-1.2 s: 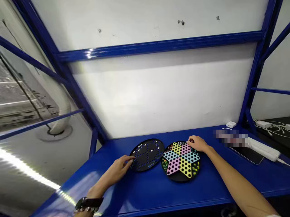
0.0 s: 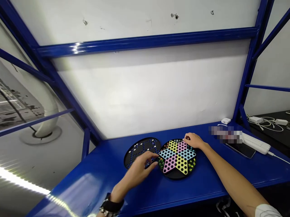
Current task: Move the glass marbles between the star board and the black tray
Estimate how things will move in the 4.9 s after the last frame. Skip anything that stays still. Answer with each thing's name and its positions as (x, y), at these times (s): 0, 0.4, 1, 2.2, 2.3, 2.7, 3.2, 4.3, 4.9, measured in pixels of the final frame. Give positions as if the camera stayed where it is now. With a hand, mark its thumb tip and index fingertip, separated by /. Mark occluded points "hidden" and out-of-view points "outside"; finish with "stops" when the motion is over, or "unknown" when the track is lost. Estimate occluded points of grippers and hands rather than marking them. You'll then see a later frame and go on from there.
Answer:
handful of yellow glass marbles: (192, 163) hidden hidden hidden hidden (156, 146) (157, 151) (155, 154) (155, 154)
left hand: (157, 162)/(159, 157) (197, 166)/(194, 161) (196, 165)/(193, 165) (193, 160)/(190, 171) (187, 154)/(184, 165) (159, 140)/(155, 149) (161, 141)/(157, 151) (187, 157)/(186, 156) (159, 142)/(161, 143)

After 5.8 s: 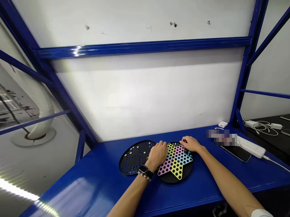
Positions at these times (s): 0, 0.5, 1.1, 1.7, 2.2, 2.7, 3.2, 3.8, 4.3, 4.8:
left hand: (166, 147)/(166, 149) (166, 147)/(165, 151) (167, 146)/(165, 152) (167, 143)/(162, 152) (164, 143)/(161, 151) (154, 138)/(153, 149) (156, 140)/(159, 143) (166, 146)/(166, 146) (169, 149)/(167, 152) (167, 147)/(164, 154)

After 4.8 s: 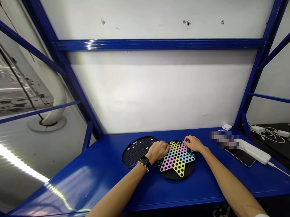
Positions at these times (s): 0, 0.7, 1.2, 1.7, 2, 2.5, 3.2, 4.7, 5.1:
handful of light blue glass marbles: (191, 152) (191, 152) (191, 152) (191, 152) (191, 152) (191, 152) (190, 149) (171, 146) (147, 139)
left hand: (170, 145)/(166, 151) (167, 143)/(163, 149) (169, 142)/(163, 150) (157, 139)/(155, 144) (156, 137)/(156, 143) (156, 137)/(156, 144) (157, 138)/(157, 146) (174, 146)/(174, 150) (151, 135)/(151, 137)
right hand: (184, 141)/(186, 144) (184, 142)/(185, 143) (184, 142)/(185, 144) (184, 142)/(185, 144) (184, 141)/(185, 143) (189, 152)/(187, 144) (191, 149)/(189, 147) (172, 149)/(169, 150) (189, 131)/(189, 129)

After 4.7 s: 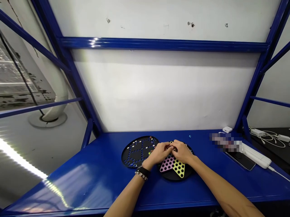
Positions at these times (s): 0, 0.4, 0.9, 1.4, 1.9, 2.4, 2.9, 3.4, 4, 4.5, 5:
handful of light blue glass marbles: (171, 146) (147, 138) (141, 143) (140, 141) hidden hidden hidden hidden hidden hidden hidden
left hand: (174, 146)/(174, 150) (151, 134)/(151, 136) (144, 141)/(145, 141) (145, 138)/(146, 139) (146, 136)/(147, 139) (147, 138)/(148, 140) (148, 137)/(148, 140) (147, 137)/(149, 140) (176, 156)/(177, 144) (168, 146)/(168, 146) (151, 143)/(151, 144)
right hand: (172, 150)/(168, 150) (189, 132)/(189, 130) (190, 133)/(190, 131) (164, 139)/(163, 136) (180, 137)/(179, 139) (191, 154)/(189, 152) (190, 153)/(190, 152) (189, 152)/(192, 152) (174, 148)/(175, 151) (171, 148)/(170, 148) (192, 157)/(190, 154)

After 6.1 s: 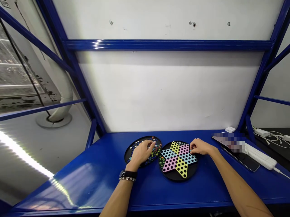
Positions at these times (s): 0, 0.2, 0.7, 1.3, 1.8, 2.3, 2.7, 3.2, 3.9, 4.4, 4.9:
left hand: (155, 141)/(154, 145) (155, 142)/(154, 145) (155, 142)/(155, 145) (156, 141)/(156, 144) (177, 153)/(179, 148) (172, 149)/(172, 150) (155, 141)/(154, 142) (155, 143)/(156, 144) (155, 142)/(157, 147) (156, 142)/(157, 148) (158, 143)/(159, 148)
right hand: (191, 154)/(192, 153) (191, 152)/(193, 153) (190, 153)/(190, 152) (188, 147)/(191, 149) (173, 150)/(174, 154) (172, 152)/(168, 152) (182, 139)/(180, 138) (175, 146)/(177, 144) (180, 142)/(181, 145) (181, 142)/(186, 149) (181, 142)/(186, 150)

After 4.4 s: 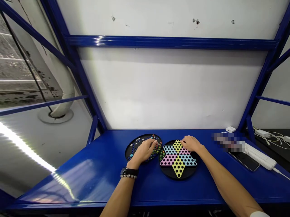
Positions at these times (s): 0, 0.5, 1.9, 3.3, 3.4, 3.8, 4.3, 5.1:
right hand: (181, 140)/(185, 147) (181, 140)/(186, 148) (180, 140)/(185, 148) (175, 143)/(184, 150) (175, 143)/(185, 150) (182, 131)/(187, 139) (187, 129)/(188, 136) (180, 146)/(180, 146)

